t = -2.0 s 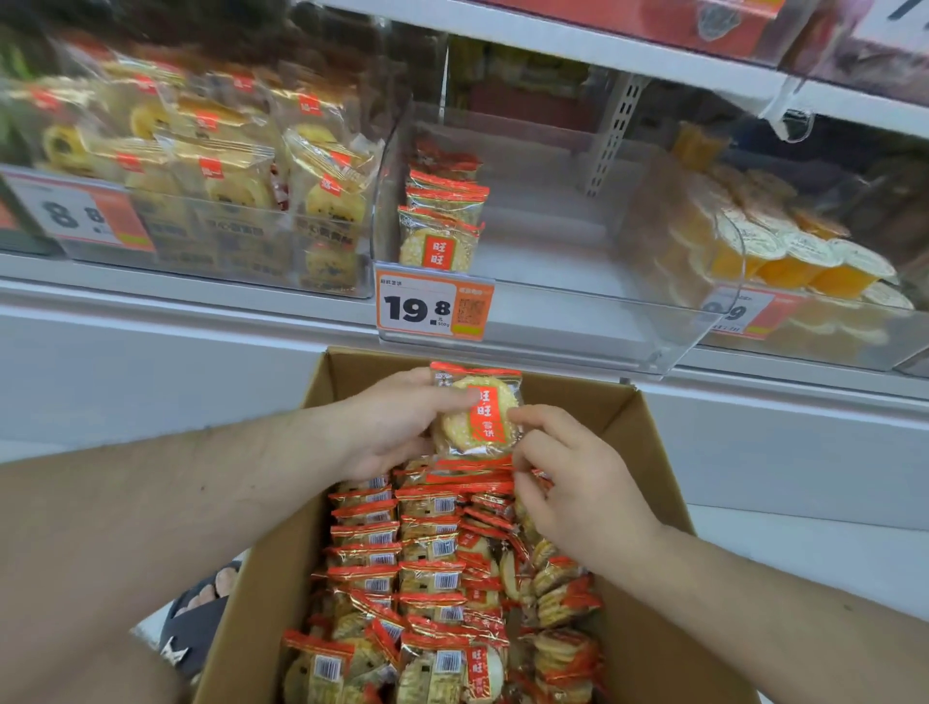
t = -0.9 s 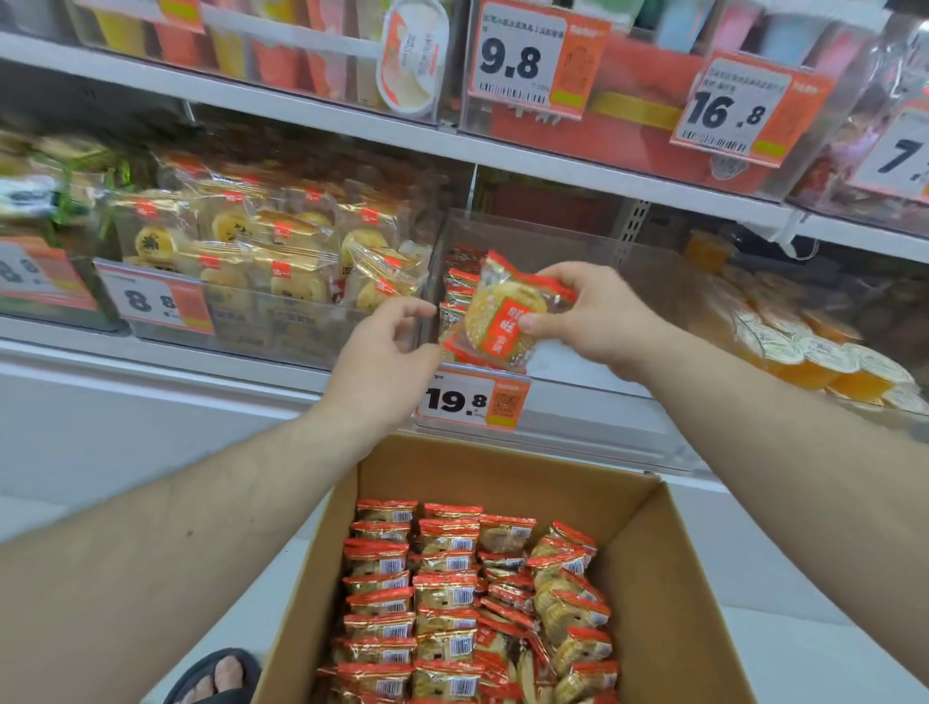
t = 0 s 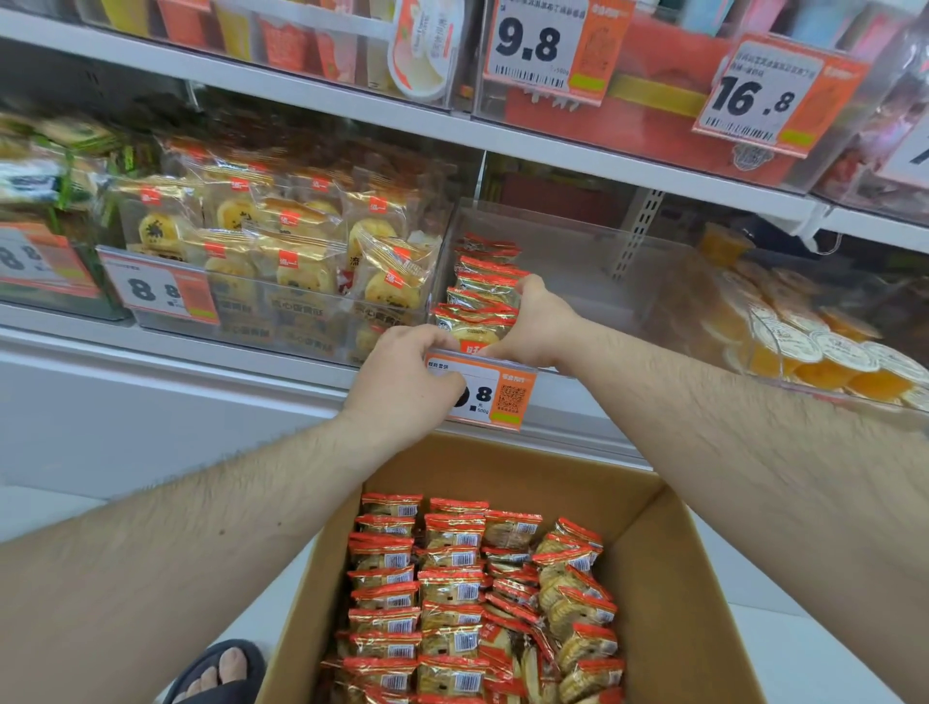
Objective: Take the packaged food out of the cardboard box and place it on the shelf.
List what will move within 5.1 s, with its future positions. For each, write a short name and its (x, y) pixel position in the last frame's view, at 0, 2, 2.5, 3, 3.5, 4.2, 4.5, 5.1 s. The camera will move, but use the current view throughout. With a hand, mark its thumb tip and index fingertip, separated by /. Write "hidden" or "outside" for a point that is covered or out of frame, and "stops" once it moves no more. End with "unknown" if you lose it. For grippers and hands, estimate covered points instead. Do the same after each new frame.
red-edged rice cracker packets: hidden outside (445, 589) (419, 544) (510, 507) (515, 459) (533, 452) (625, 354)
right hand: (471, 354)/(516, 282) (504, 691)/(513, 660) (455, 613)/(472, 606) (495, 613)/(486, 605) (546, 625)/(529, 593) (555, 555)/(540, 550) (579, 473)/(600, 400) (627, 362)/(635, 334)

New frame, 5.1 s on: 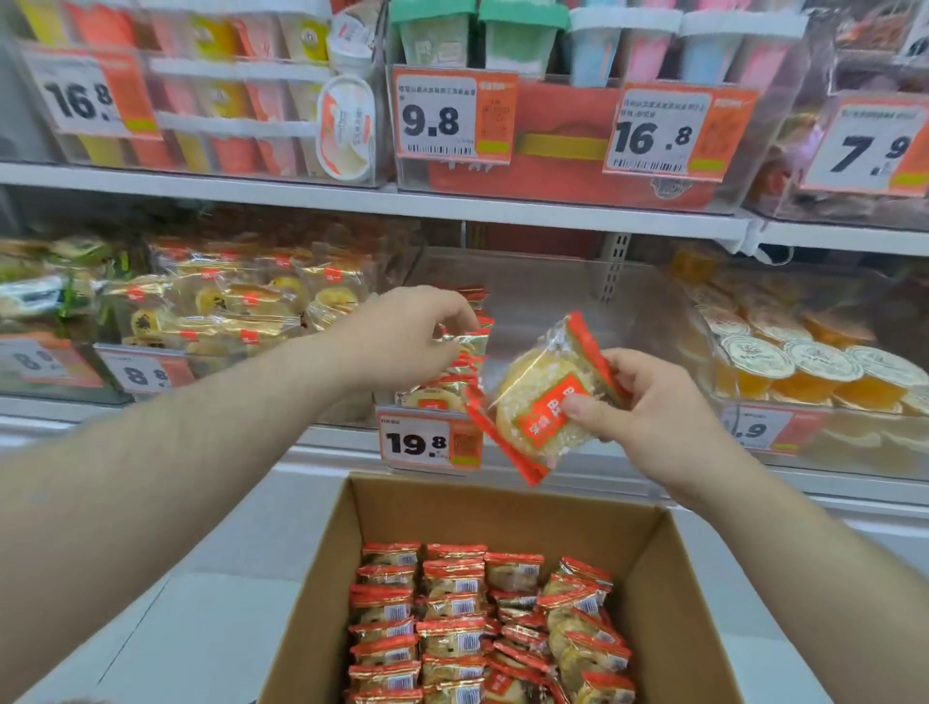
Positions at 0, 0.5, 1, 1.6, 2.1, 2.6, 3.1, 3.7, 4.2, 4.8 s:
red-edged rice cracker packets: (438, 393) (460, 392) (458, 389) hidden hidden hidden hidden hidden hidden hidden
red-edged rice cracker packets: (546, 401) (587, 354) (562, 378) (477, 399) (451, 400) (436, 403) stops
left hand: (465, 341)/(483, 321) (439, 413)/(490, 361) (449, 397)/(484, 320) (441, 369)/(465, 303) (405, 366)/(396, 385) (387, 359)/(391, 375) (387, 353)/(386, 385) (383, 352)/(379, 385) (390, 350)/(385, 383) (388, 352)/(388, 379)
right hand: (557, 406)/(563, 376) (590, 356)/(610, 335) (561, 388)/(569, 353) (482, 422)/(471, 400) (462, 338)/(455, 404) (455, 313)/(451, 398) (495, 275)/(491, 340) (489, 274)/(453, 316) (480, 287)/(446, 353) (451, 312)/(421, 380)

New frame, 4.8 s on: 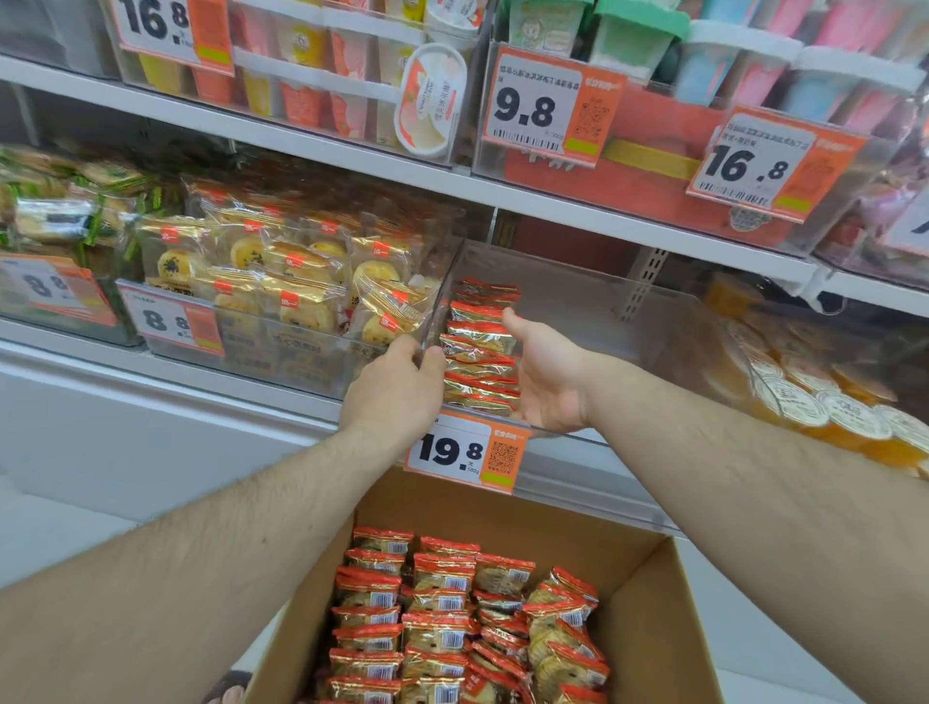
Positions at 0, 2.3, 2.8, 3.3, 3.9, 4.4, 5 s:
red-edged rice cracker packets: hidden (482, 585) (470, 635) (446, 608) (540, 563) (595, 479) (569, 325)
right hand: (500, 307)/(454, 371) (515, 575)/(502, 590) (581, 645)/(584, 638) (586, 610)/(586, 612) (554, 562)/(597, 519) (612, 492)/(615, 502) (564, 327)/(582, 328)

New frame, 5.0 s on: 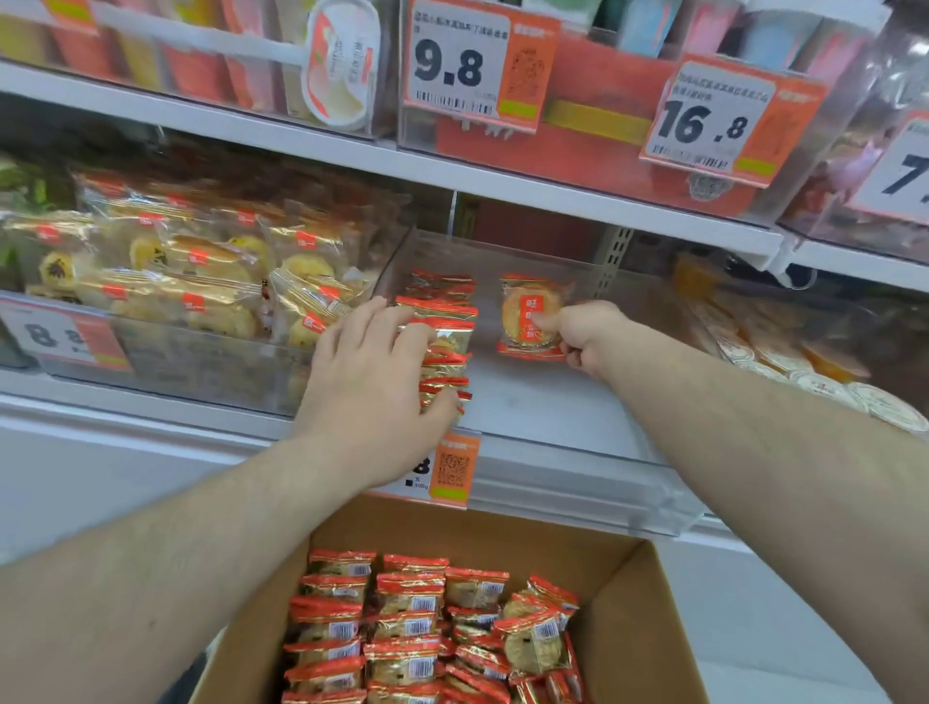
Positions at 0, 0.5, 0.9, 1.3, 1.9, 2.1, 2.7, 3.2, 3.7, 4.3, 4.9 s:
red-edged rice cracker packets: (531, 316) (502, 321) stops
red-edged rice cracker packets: hidden hidden hidden hidden (560, 685) (534, 650) (477, 627) (426, 662) (426, 656) (477, 675) (545, 584)
left hand: (454, 389)/(426, 336) (449, 396)/(419, 343) (447, 392)/(421, 346) (472, 414)/(472, 376) (457, 630)/(473, 588) (457, 643)/(473, 620) (456, 584)/(439, 598) (437, 639)/(464, 605) (460, 593)/(464, 596) (490, 532)/(512, 599) (521, 515)/(542, 546)
right hand: (526, 319)/(545, 319) (523, 307)/(536, 317) (501, 337)/(504, 337) (541, 329)/(531, 343) (514, 579)/(511, 591) (551, 638)/(541, 613) (503, 646)/(508, 635) outside outside (568, 662)/(583, 679) (562, 683)/(564, 688)

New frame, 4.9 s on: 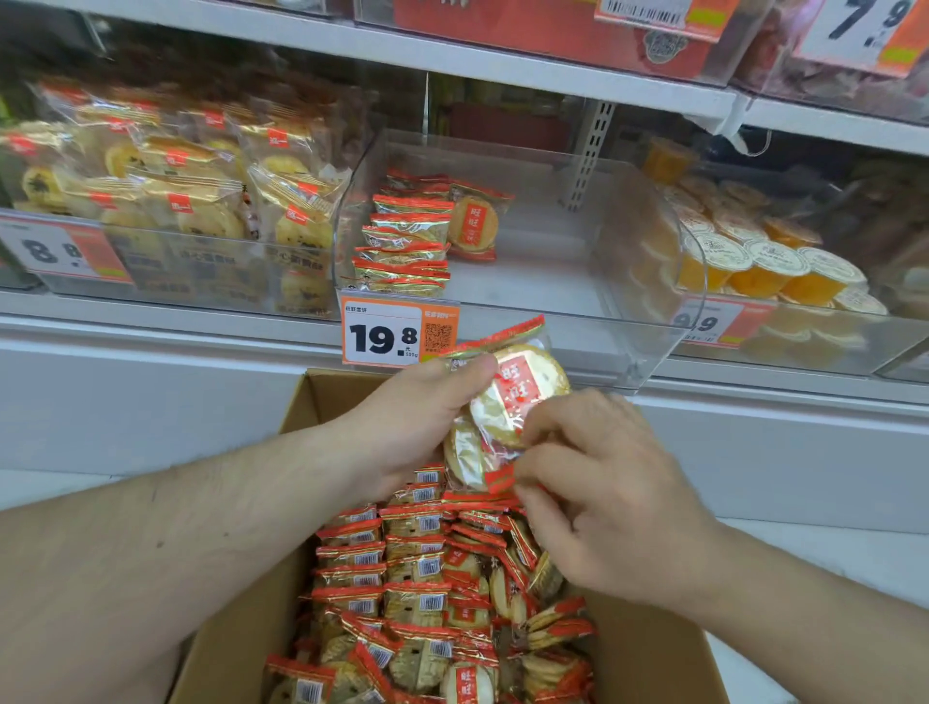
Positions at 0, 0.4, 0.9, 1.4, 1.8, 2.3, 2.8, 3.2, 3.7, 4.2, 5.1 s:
red-edged rice cracker packets: (511, 399) (521, 401) (524, 371) (511, 229) (480, 238) (474, 242) stops
red-edged rice cracker packets: hidden hidden hidden hidden hidden hidden hidden hidden (411, 514) (397, 462) (380, 459)
left hand: (492, 358)/(514, 389) (512, 366)/(526, 359) (515, 330)/(521, 265) (426, 291)/(408, 240) (420, 287)/(414, 237) (422, 285)/(415, 233) (428, 273)/(429, 222) (451, 434)/(453, 431) (394, 457)/(397, 456) (389, 451)/(396, 443) (403, 412)/(411, 422)
right hand: (526, 465)/(527, 467) (545, 375)/(554, 369) (532, 372)/(533, 374) (507, 232)/(523, 228) (471, 231)/(500, 240) (473, 259)/(476, 249) (500, 250)/(511, 243) (480, 420)/(480, 424) (426, 528)/(429, 514) (424, 488)/(423, 468) (522, 481)/(517, 467)

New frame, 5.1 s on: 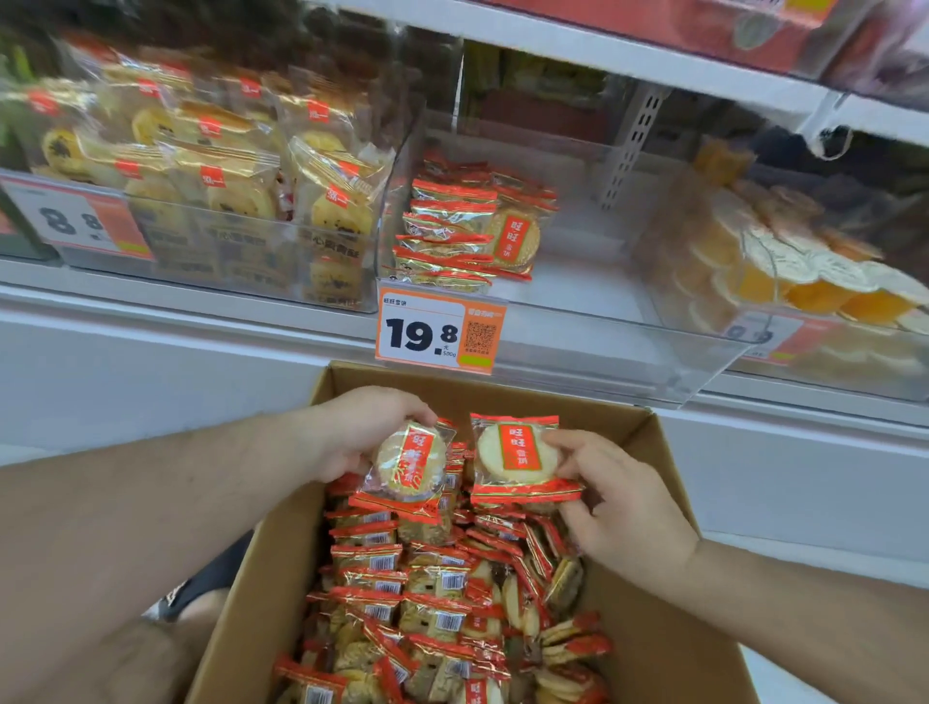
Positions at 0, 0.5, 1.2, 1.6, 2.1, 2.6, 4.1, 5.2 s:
red-edged rice cracker packets: (408, 463) (512, 421) (586, 331) (561, 240) (527, 239) (512, 251) stops
red-edged rice cracker packet: hidden hidden (545, 484) (545, 484) (545, 484) (545, 484) (522, 492) (437, 479)
left hand: (434, 415)/(441, 426) (522, 418)/(525, 387) (556, 319)/(540, 207) (471, 302)/(444, 218) (466, 300)/(442, 211) (472, 308)/(446, 223) (452, 481)/(450, 462) (447, 420)/(466, 459)
right hand: (561, 496)/(557, 481) (593, 480)/(557, 452) (588, 350)/(592, 345) (560, 247)/(570, 229) (526, 238)/(545, 237) (505, 251)/(535, 244) (534, 501)/(537, 484) (551, 504)/(544, 491)

